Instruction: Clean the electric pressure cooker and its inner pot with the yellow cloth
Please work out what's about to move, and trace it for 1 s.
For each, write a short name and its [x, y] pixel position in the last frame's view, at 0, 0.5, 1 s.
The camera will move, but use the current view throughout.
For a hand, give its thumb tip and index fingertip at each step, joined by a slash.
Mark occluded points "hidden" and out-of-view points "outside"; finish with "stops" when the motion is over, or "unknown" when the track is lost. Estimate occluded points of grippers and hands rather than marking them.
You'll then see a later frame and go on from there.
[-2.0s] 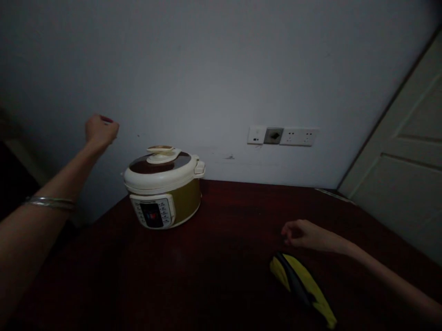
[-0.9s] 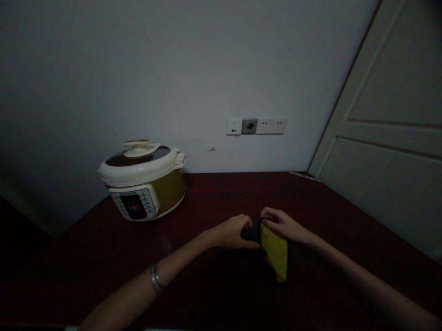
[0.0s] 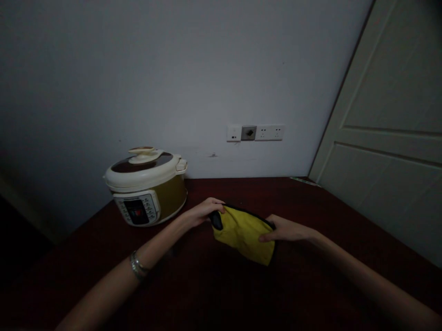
yellow cloth with dark trim: [243, 234] [237, 241] [231, 250]
left hand: [224, 214]/[227, 213] [204, 238]/[211, 229] [220, 260]/[225, 238]
right hand: [261, 241]/[257, 239] [252, 229]/[251, 228] [247, 263]/[236, 242]

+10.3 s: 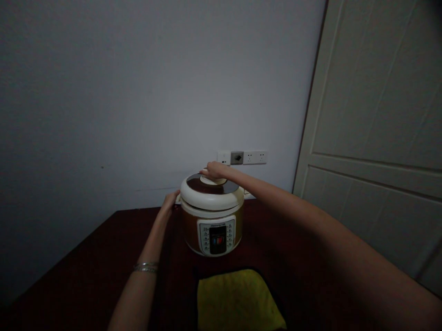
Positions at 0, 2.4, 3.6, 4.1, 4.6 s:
hinged pressure cooker lid: [212, 187] [270, 158] [276, 157] stops
right hand: [199, 173]/[208, 172] [288, 161]/[281, 166] unknown

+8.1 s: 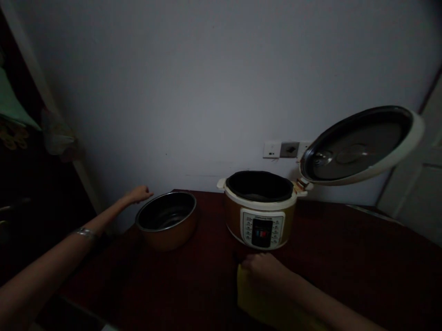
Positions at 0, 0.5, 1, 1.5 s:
yellow cloth with dark trim: [266, 299] [271, 297] [271, 284] [313, 249]
left hand: [154, 195]/[147, 199] [201, 168]/[200, 168] [224, 163]/[225, 163] [223, 170]/[224, 172]
right hand: [253, 275]/[245, 274] [287, 319]/[272, 308] [294, 291]/[277, 285] [322, 218]/[317, 220]

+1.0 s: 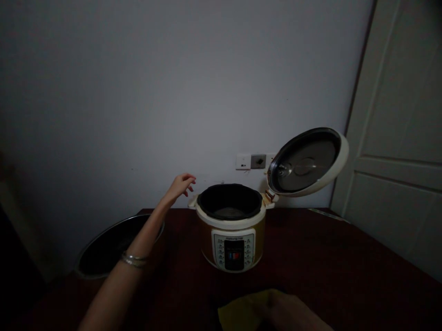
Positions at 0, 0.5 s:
yellow cloth with dark trim: [250, 313] [277, 255]
right hand: [270, 320]/[253, 316] [286, 237]/[282, 238]

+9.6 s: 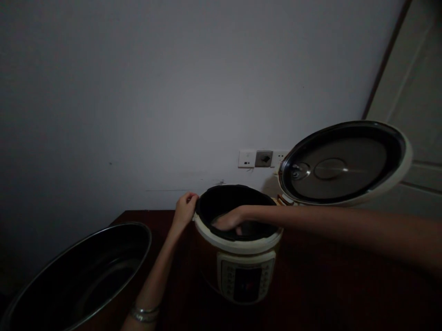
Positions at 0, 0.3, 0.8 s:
yellow cloth with dark trim: hidden [207, 203] [219, 225]

